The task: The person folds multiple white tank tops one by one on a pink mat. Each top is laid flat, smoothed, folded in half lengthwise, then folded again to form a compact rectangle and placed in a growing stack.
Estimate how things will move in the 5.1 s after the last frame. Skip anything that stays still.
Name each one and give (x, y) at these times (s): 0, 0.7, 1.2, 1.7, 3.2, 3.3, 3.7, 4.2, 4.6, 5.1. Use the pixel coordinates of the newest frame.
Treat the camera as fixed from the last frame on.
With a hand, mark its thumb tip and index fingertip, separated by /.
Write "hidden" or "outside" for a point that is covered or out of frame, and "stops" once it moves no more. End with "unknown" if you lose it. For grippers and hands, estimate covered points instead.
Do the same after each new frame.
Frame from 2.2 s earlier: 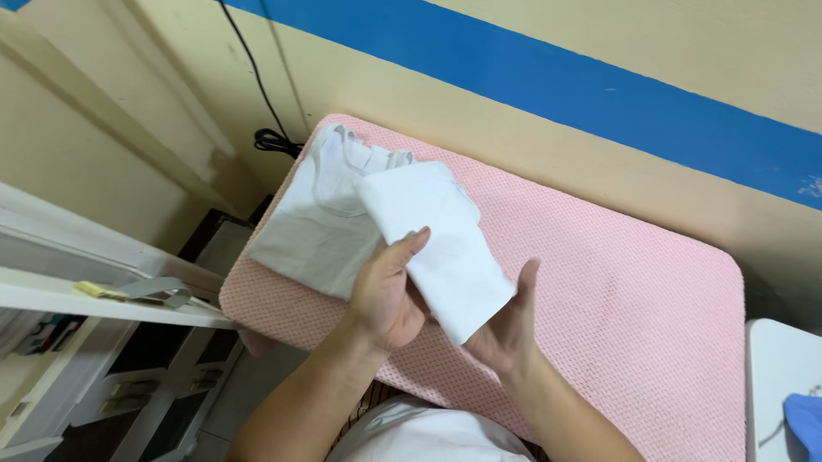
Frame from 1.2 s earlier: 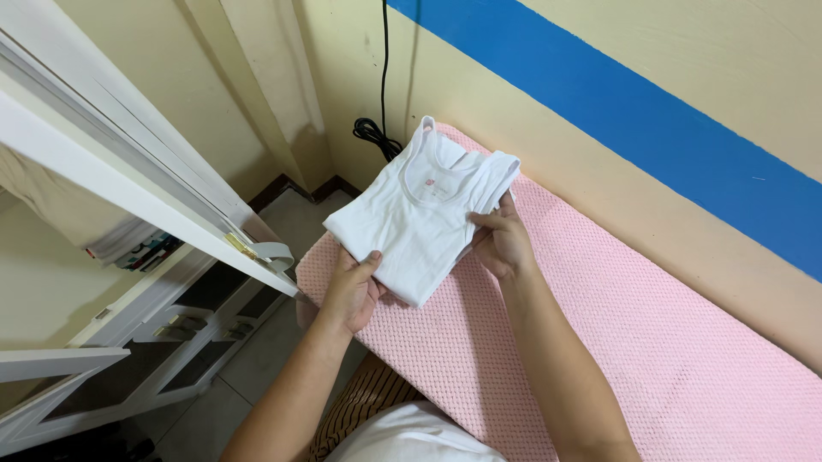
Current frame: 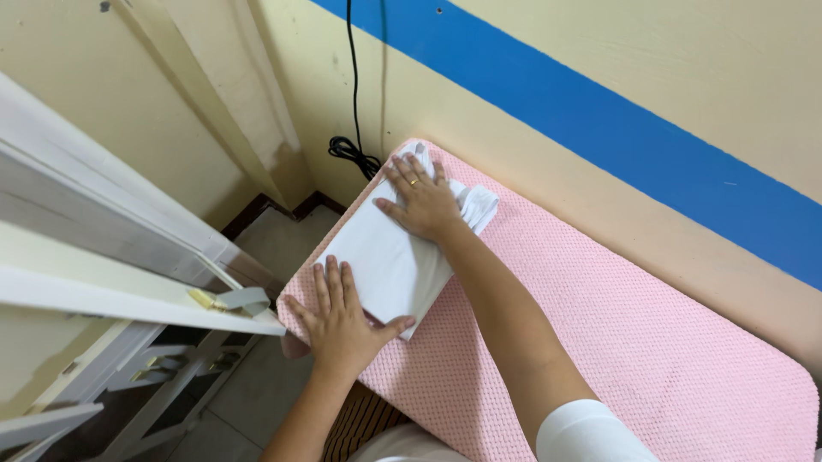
folded white tank top: (396, 250) (429, 244) stops
white tank top: hidden outside outside outside (643, 183) (654, 227) (603, 367) (594, 379) (591, 375) (582, 366)
left hand: (412, 326)/(340, 265) (532, 371)/(536, 333) outside outside unknown
right hand: (378, 202)/(388, 166) (688, 369)/(688, 365) outside outside outside outside (789, 393)/(801, 384) outside (701, 449)/(717, 450) (613, 440)/(637, 401)

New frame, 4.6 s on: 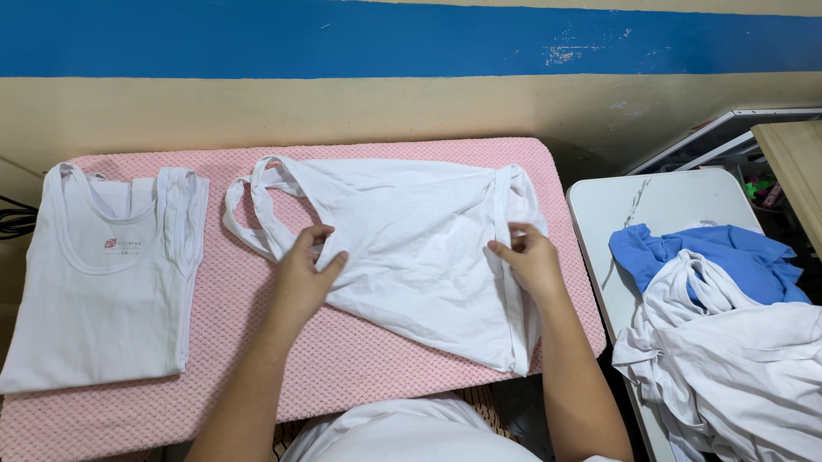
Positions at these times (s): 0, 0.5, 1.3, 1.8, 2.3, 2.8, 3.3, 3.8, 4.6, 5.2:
white tank top: (408, 250) (384, 254) (363, 288) (391, 290) (369, 268) (379, 284) (410, 173) (551, 118) (491, 117) (347, 197)
left hand: (350, 252)/(332, 228) (358, 248)/(373, 242) (335, 288)/(373, 269) (369, 314)/(430, 320) (173, 270)/(187, 259) (286, 229)/(293, 190) (391, 304)/(378, 298) (422, 256)/(374, 221) (330, 133)/(342, 131) (314, 152)/(340, 139)
right hand: (489, 244)/(503, 233) (411, 298)/(401, 256) (353, 305)/(345, 283) (383, 274)/(365, 253) (562, 198)/(552, 207) (401, 242)/(387, 184) outside/(429, 20) (764, 35)/outside (657, 84)/(655, 36) (411, 147)/(398, 175)

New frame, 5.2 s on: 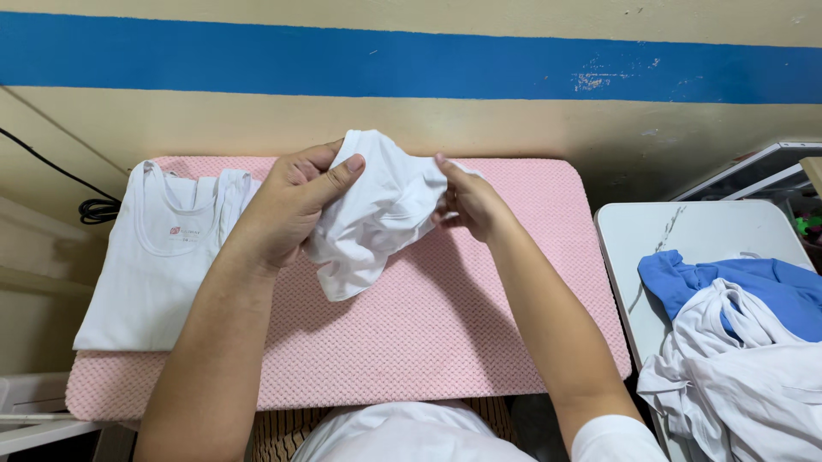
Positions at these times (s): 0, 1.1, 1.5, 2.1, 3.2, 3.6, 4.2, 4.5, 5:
white tank top: (379, 208) (443, 168) (503, 95) (491, 268) (473, 263) (472, 259) (459, 279) stops
left hand: (355, 160)/(377, 151) (253, 91)/(273, 86) (287, 93)/(293, 79) (366, 301)/(365, 286) (305, 278)/(298, 254) (312, 283)/(297, 246) (348, 221)/(351, 213) (346, 227)/(345, 208) (327, 209)/(320, 206)
right hand: (441, 164)/(428, 190) (687, 90)/(684, 85) (820, 96)/(786, 90) (622, 326)/(646, 335) (387, 362)/(376, 319) (395, 356)/(379, 320) (428, 179)/(414, 178) (427, 176)/(421, 170) (425, 177)/(421, 170)

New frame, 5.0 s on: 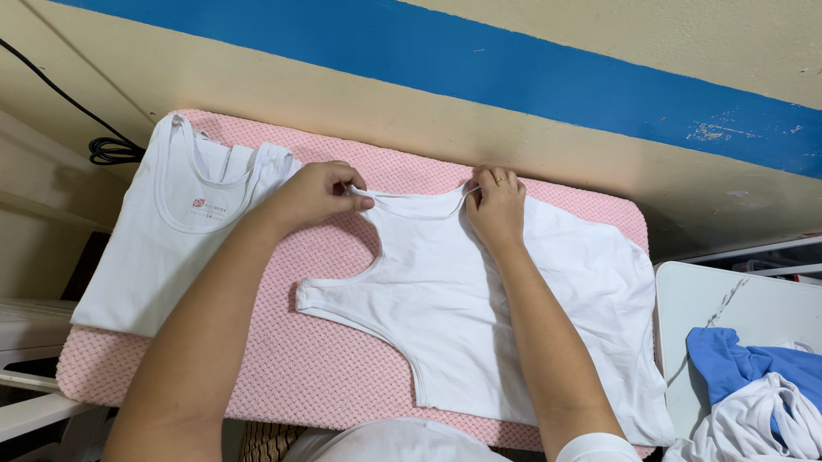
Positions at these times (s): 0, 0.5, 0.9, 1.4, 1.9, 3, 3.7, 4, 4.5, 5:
white tank top: (488, 308) (493, 305) (490, 304) (488, 307) (488, 299) (483, 296) (485, 298) (588, 324) (678, 263) (706, 166)
left hand: (370, 209)/(361, 202) (368, 198)/(358, 210) (379, 201)/(377, 212) (367, 202)/(349, 200) (339, 207)/(325, 191) (291, 306)/(280, 288) (407, 376)/(407, 351) (408, 246)/(422, 224) (466, 58)/(462, 24) (427, 15)/outside
right hand: (476, 192)/(474, 184) (475, 194)/(472, 189) (475, 194)/(472, 188) (476, 189)/(474, 186) (467, 168)/(466, 162) (614, 409)/(640, 407) (645, 435)/(652, 419) outside outside outside

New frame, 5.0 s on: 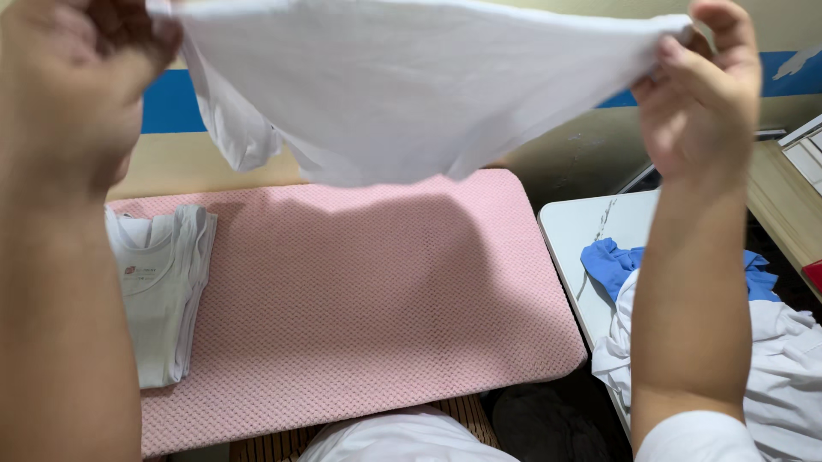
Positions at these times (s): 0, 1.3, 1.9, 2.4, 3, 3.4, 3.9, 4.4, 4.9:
white tank top: (405, 90) (405, 291) (405, 288) (406, 284) (402, 280) (397, 276) (395, 272) (389, 275) (388, 272)
left hand: (178, 49)/(172, 33) (348, 196)/(339, 188) (343, 189)/(333, 191) (336, 186)/(329, 189) (323, 182)/(316, 183) (263, 230)/(280, 217) (257, 220)/(259, 217) (230, 214)/(209, 202) (246, 272)/(236, 265)
right hand: (667, 66)/(694, 35) (455, 194)/(471, 199) (473, 182)/(483, 196) (504, 172)/(511, 181) (500, 173)/(511, 165) (402, 208)/(415, 182) (398, 209)/(412, 183) (397, 209)/(411, 182) (404, 207)/(414, 183)

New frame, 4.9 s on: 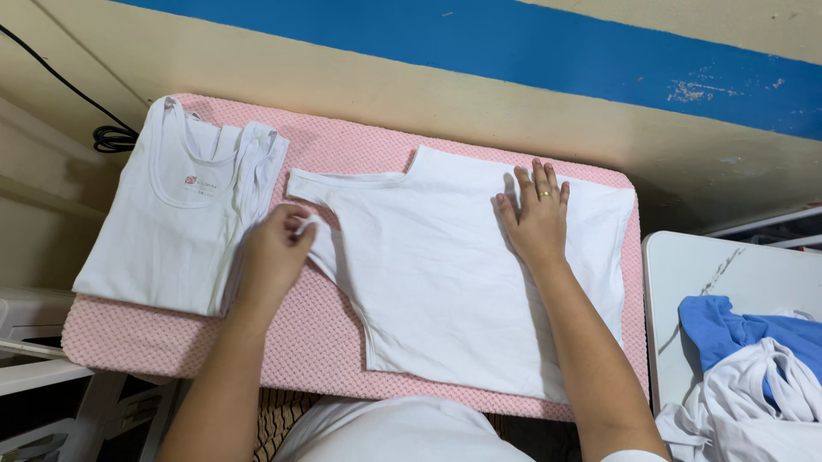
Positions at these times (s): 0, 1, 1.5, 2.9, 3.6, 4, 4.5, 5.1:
left hand: (313, 229)/(304, 217) (377, 372)/(384, 352) (380, 390)/(382, 374) (436, 181)/(421, 160) (440, 152)/(427, 147) (494, 200)/(496, 178) (441, 179)/(436, 147) (318, 194)/(305, 177)
right hand: (499, 197)/(518, 171) (613, 390)/(630, 401) (627, 398)/(646, 394) (639, 209)/(646, 214) (630, 189)/(641, 195) (530, 206)/(538, 186) (570, 215)/(607, 190) (454, 262)/(480, 218)

